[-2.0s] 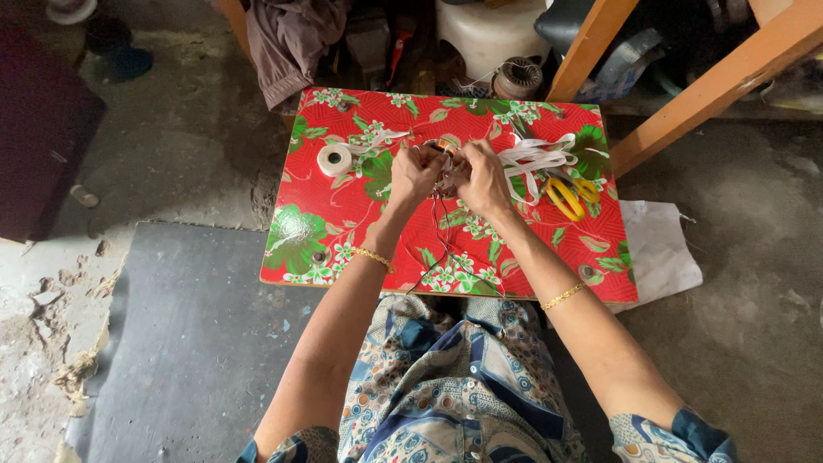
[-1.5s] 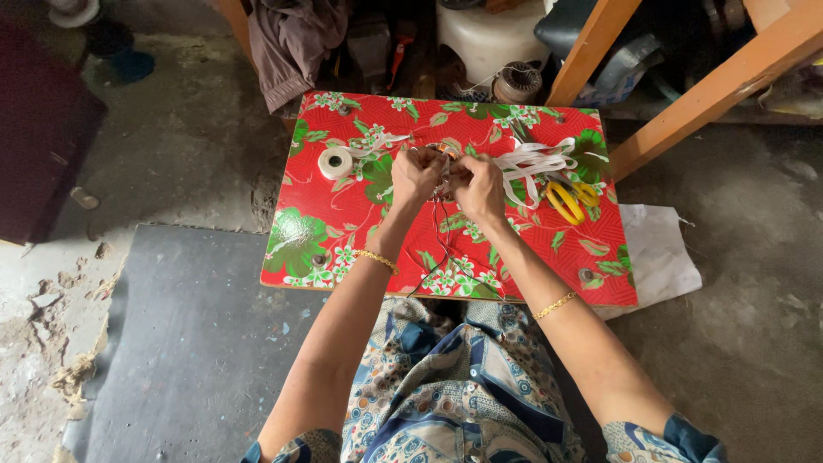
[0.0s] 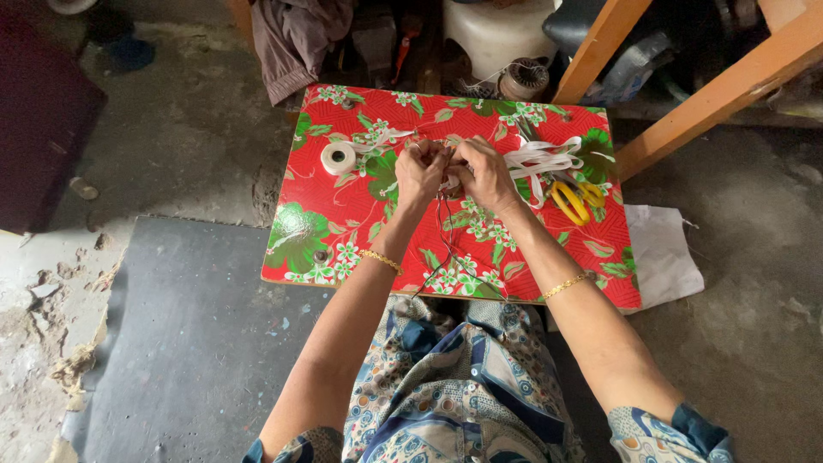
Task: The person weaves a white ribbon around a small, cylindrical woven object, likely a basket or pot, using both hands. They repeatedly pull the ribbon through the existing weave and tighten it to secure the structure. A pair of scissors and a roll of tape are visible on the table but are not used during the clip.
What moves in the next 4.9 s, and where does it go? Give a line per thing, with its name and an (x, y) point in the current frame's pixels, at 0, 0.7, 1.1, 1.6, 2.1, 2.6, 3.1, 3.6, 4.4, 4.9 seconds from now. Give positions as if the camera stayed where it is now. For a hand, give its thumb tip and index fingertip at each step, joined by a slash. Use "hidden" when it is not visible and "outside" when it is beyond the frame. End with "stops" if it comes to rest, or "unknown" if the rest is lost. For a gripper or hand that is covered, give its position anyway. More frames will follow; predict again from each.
white binding ribbon strip: (449, 181) (447, 161) (447, 171) (434, 186) (432, 179) (431, 182) (430, 180) (434, 183) stops
left hand: (443, 151)/(441, 152) (443, 183)/(430, 147) (445, 193)/(437, 170) (419, 196)/(420, 165) (432, 199)/(428, 176) (428, 194)/(426, 177) (427, 186)/(424, 184) (425, 187)/(422, 189) (430, 182)/(429, 186) (434, 183)/(435, 176)
right hand: (452, 167)/(458, 161) (445, 158)/(450, 153) (446, 162)/(453, 161) (441, 169)/(444, 170) (433, 169)/(443, 174) (435, 171)/(441, 176) (444, 170)/(448, 163) (445, 168)/(451, 164) (445, 165)/(447, 159) (439, 177)/(442, 174)

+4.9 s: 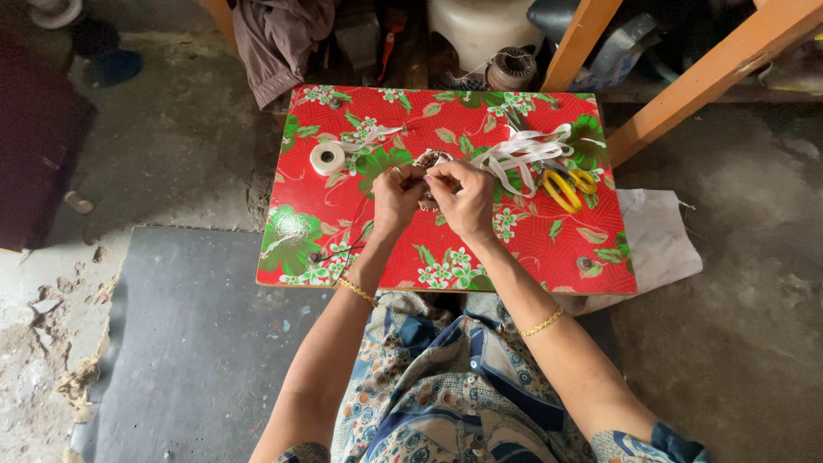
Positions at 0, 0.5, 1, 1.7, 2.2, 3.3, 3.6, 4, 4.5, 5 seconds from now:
white binding ribbon strip: (428, 176) (426, 187) (420, 190) (424, 195) (426, 188) (427, 202) (432, 203) (433, 206) (427, 204) (424, 202)
left hand: (427, 182)/(427, 175) (424, 185)/(425, 182) (421, 183)/(420, 179) (419, 186)/(421, 181) (404, 176)/(415, 182) (422, 187)/(411, 151) (420, 187)/(413, 147) (420, 187)/(415, 160) (409, 188)/(407, 179) (408, 182)/(404, 182)
right hand: (429, 176)/(432, 173) (436, 186)/(437, 177) (426, 203)/(428, 200) (427, 183)/(426, 180) (434, 179)/(430, 179) (432, 173)/(431, 171) (427, 171)/(428, 171) (426, 176)/(430, 167) (425, 192)/(420, 178) (423, 194)/(420, 181)

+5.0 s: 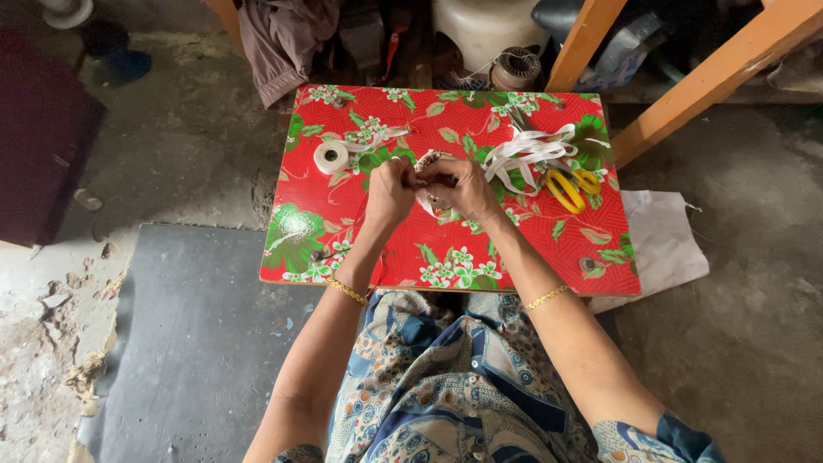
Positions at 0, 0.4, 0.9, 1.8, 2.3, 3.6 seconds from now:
left hand: (408, 181)/(405, 180) (417, 180)/(418, 160) (415, 183)/(422, 173) (420, 181)/(423, 181) (437, 190)/(424, 187) (426, 206)/(413, 205)
right hand: (423, 193)/(420, 180) (428, 183)/(426, 175) (433, 179)/(429, 171) (424, 179)/(423, 175) (426, 178)/(426, 177) (425, 166)/(431, 167)

